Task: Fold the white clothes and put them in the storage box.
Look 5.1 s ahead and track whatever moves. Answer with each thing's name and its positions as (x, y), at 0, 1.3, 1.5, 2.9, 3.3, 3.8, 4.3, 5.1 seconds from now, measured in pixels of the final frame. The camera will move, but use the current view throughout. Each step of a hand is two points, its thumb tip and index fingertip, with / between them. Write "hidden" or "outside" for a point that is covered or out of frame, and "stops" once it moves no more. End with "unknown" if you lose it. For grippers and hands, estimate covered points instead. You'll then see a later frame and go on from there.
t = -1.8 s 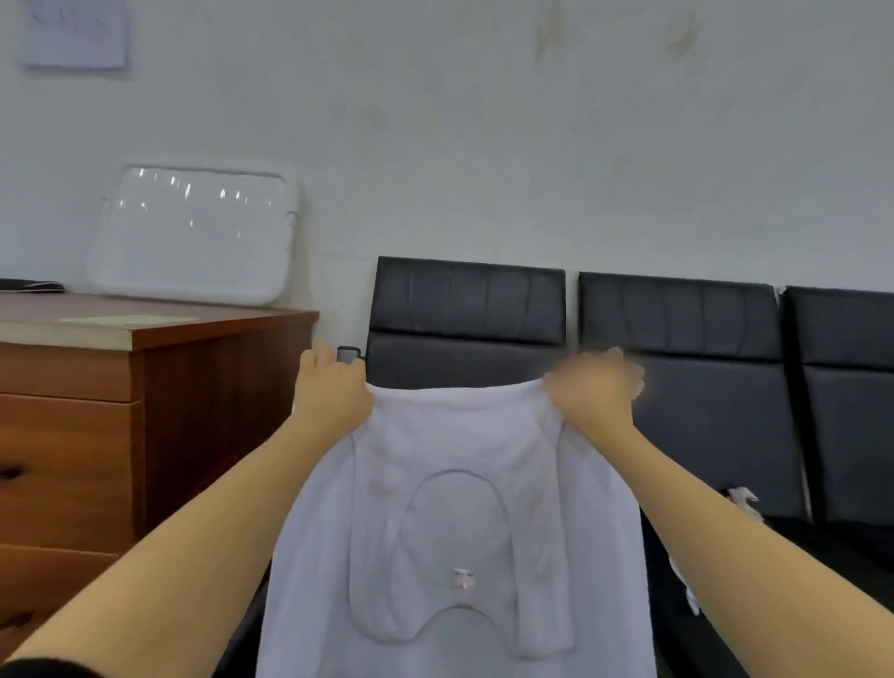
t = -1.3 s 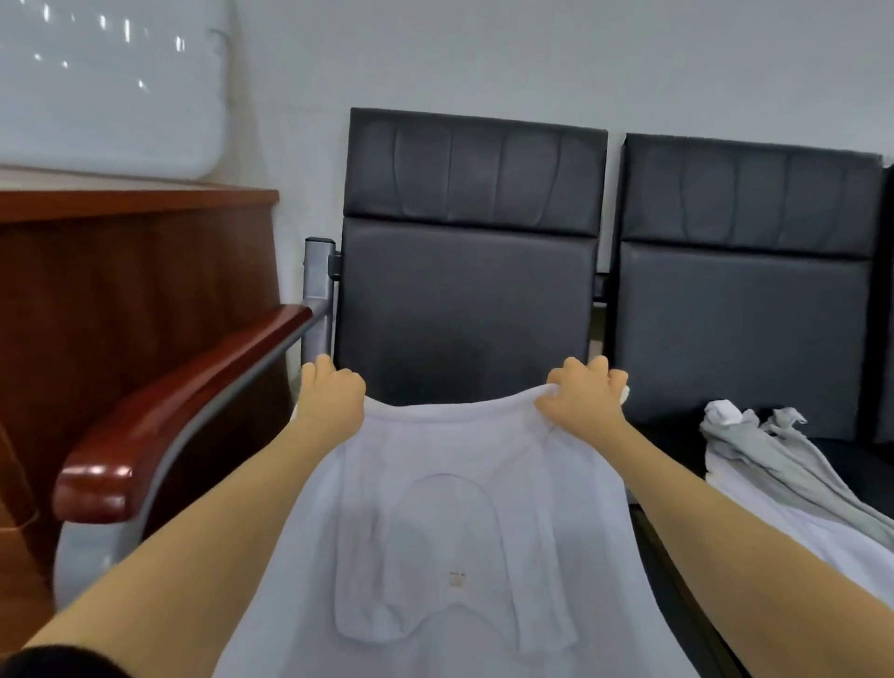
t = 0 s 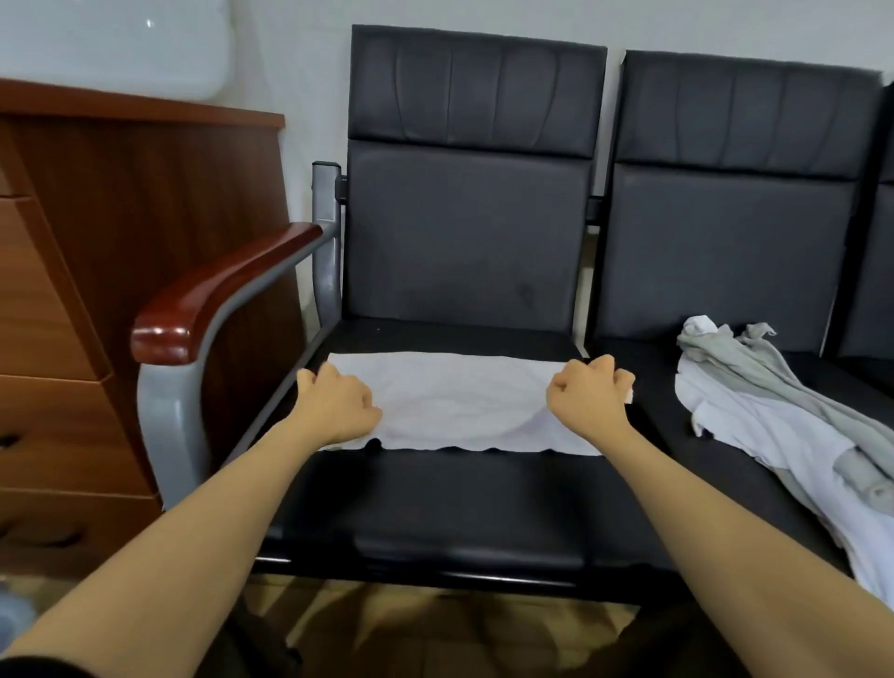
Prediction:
white tank top: (461, 403) (444, 408) (461, 411) (523, 413) (490, 414) (479, 411) (404, 401) outside
left hand: (365, 397)/(360, 418) (330, 376)/(321, 354) (358, 358)/(364, 330) (511, 404)/(493, 377) (442, 382)/(423, 369) (429, 389)/(418, 376) (345, 418)/(326, 380) outside
right hand: (569, 384)/(569, 405) (456, 404)/(465, 376) (453, 393)/(459, 374) (557, 400)/(555, 396) (543, 390)/(553, 387) (519, 380)/(532, 374) (456, 354)/(472, 324) outside

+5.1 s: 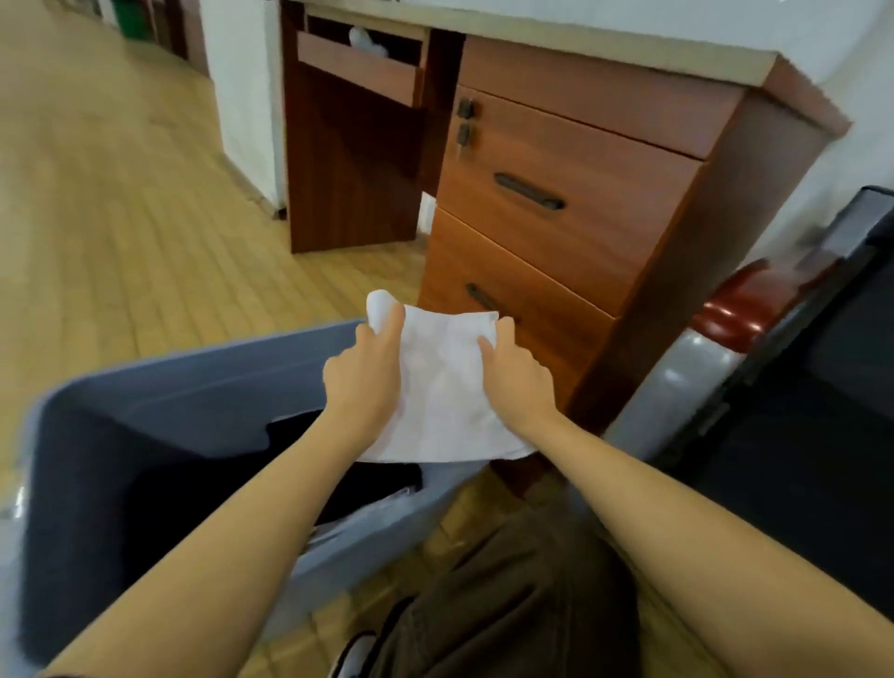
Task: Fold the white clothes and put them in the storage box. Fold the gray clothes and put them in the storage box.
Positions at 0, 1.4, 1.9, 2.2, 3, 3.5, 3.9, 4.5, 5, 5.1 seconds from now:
white tank top: (441, 384) (336, 461) (358, 464) (358, 464) hidden hidden hidden hidden hidden hidden
left hand: (374, 346)/(389, 309) (336, 440)/(329, 409) (340, 388)/(343, 391) (415, 328)/(422, 329) outside outside outside outside outside outside
right hand: (487, 336)/(504, 312) (355, 456)/(361, 436) (393, 392)/(391, 389) (474, 343)/(466, 340) outside outside unknown

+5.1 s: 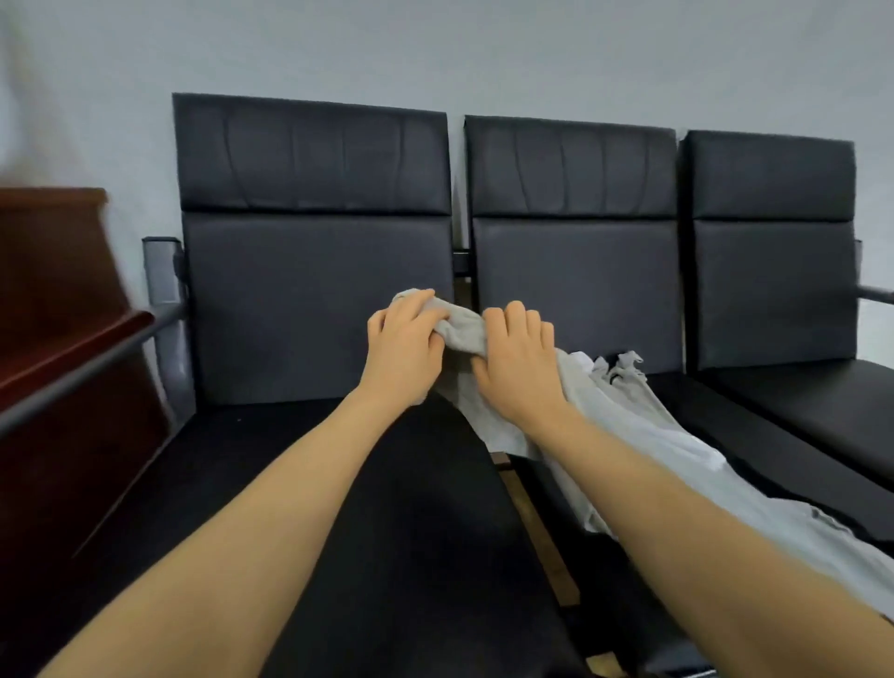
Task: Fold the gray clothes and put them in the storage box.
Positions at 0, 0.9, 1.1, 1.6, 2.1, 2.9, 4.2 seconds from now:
gray tank top: (622, 426) (382, 497) (380, 500) (329, 479) (332, 473) (342, 472) (252, 485)
left hand: (431, 325)/(446, 306) (340, 489)/(342, 448) (323, 490)/(317, 445) (287, 470)/(301, 433) (348, 490)/(328, 431) (323, 462)/(334, 467) (193, 411)/(225, 405)
right hand: (485, 344)/(492, 337) (361, 479)/(361, 485) (349, 476)/(344, 469) (334, 503)/(358, 475) (362, 431)/(362, 442) (392, 442)/(384, 440) (332, 395)/(323, 399)

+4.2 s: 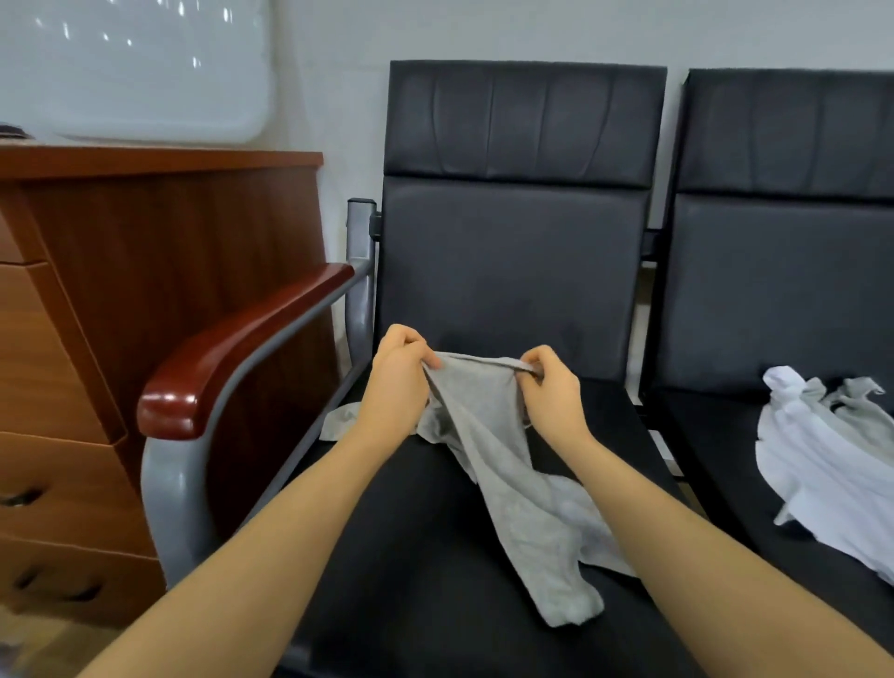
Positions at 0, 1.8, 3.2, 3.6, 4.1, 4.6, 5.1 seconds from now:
gray tank top: (496, 447) (499, 463) (485, 451) (488, 447) (492, 440) (468, 451) (467, 449)
left hand: (410, 360)/(437, 361) (488, 438)/(481, 451) (443, 394)/(437, 401) (448, 379)/(442, 391) (407, 334)/(420, 333) (446, 293)/(466, 287) (409, 361)/(435, 335)
right hand: (524, 368)/(518, 371) (513, 499)/(528, 477) (543, 435)/(530, 418) (577, 379)/(562, 370) (592, 328)/(564, 311) (436, 357)/(468, 346) (471, 349)/(469, 355)

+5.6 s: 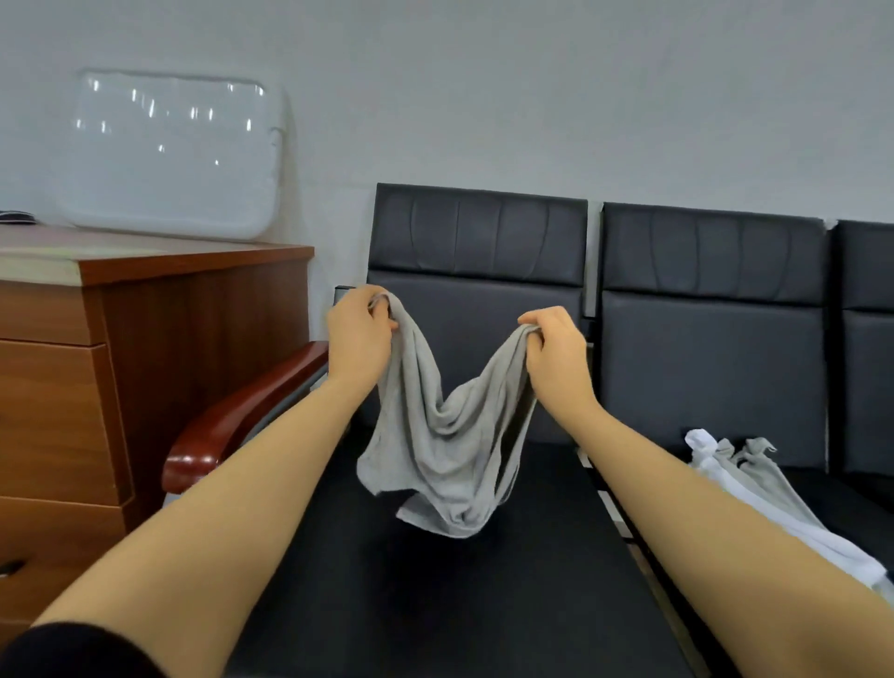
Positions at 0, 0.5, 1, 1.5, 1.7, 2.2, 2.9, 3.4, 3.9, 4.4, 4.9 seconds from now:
gray tank top: (450, 440) (476, 419) (476, 409) (479, 425) (477, 427) (481, 434) (501, 438) (483, 492) (463, 560) (462, 522) (465, 522)
left hand: (376, 292)/(393, 297) (347, 188)/(360, 178) (339, 235)/(352, 213) (338, 273)/(363, 232) (338, 278)/(365, 252) (344, 326)/(340, 322) (326, 225)/(339, 213) (357, 271)/(344, 279) (360, 409)/(364, 412) (370, 395)/(378, 387) (346, 435)/(375, 420)
right hand: (540, 330)/(520, 321) (629, 232)/(598, 207) (637, 235)/(620, 230) (652, 276)/(626, 285) (652, 288)/(621, 279) (617, 285)/(614, 296) (681, 191)/(672, 212) (635, 268)/(638, 299) (545, 408)/(550, 408) (551, 395)/(541, 395) (566, 426)/(542, 424)

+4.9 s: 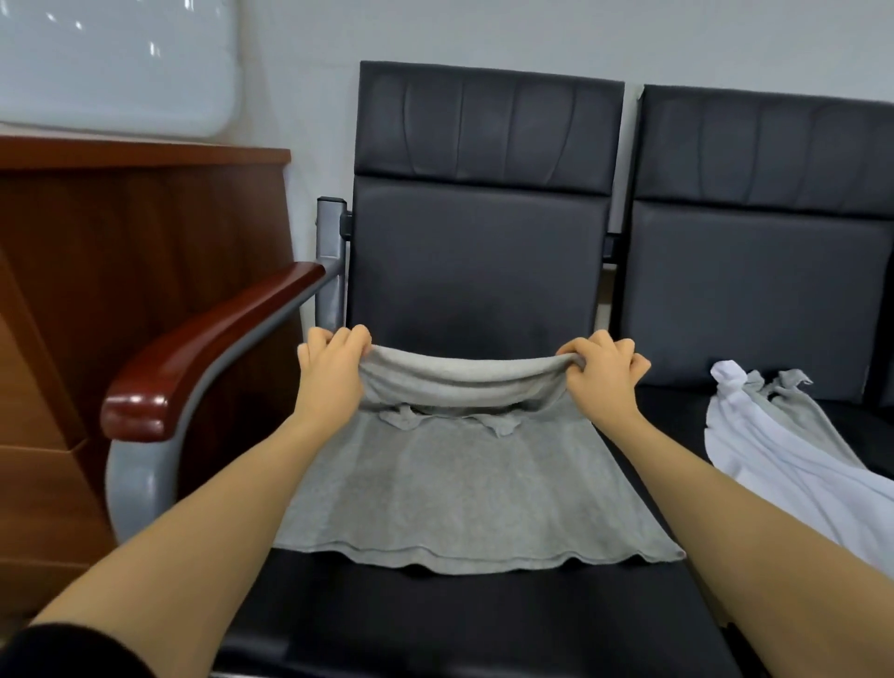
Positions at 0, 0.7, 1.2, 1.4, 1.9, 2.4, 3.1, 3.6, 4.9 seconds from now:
gray tank top: (468, 468) (459, 502) (457, 474) (460, 472) (453, 475) (500, 482) (561, 481) (534, 482) (448, 474)
left hand: (328, 372)/(361, 355) (360, 483)/(337, 517) (388, 475)/(383, 446) (336, 449)/(330, 439) (327, 442)/(334, 417) (438, 414)/(447, 400) (630, 460)/(626, 432) (523, 473)/(495, 440) (398, 423)/(382, 400)
right hand: (588, 362)/(560, 359) (559, 469)/(564, 500) (482, 472)/(485, 445) (483, 460)/(486, 448) (471, 468)/(477, 436) (560, 478)/(568, 459) (658, 444)/(637, 449) (587, 461)/(582, 481) (497, 434)/(511, 400)

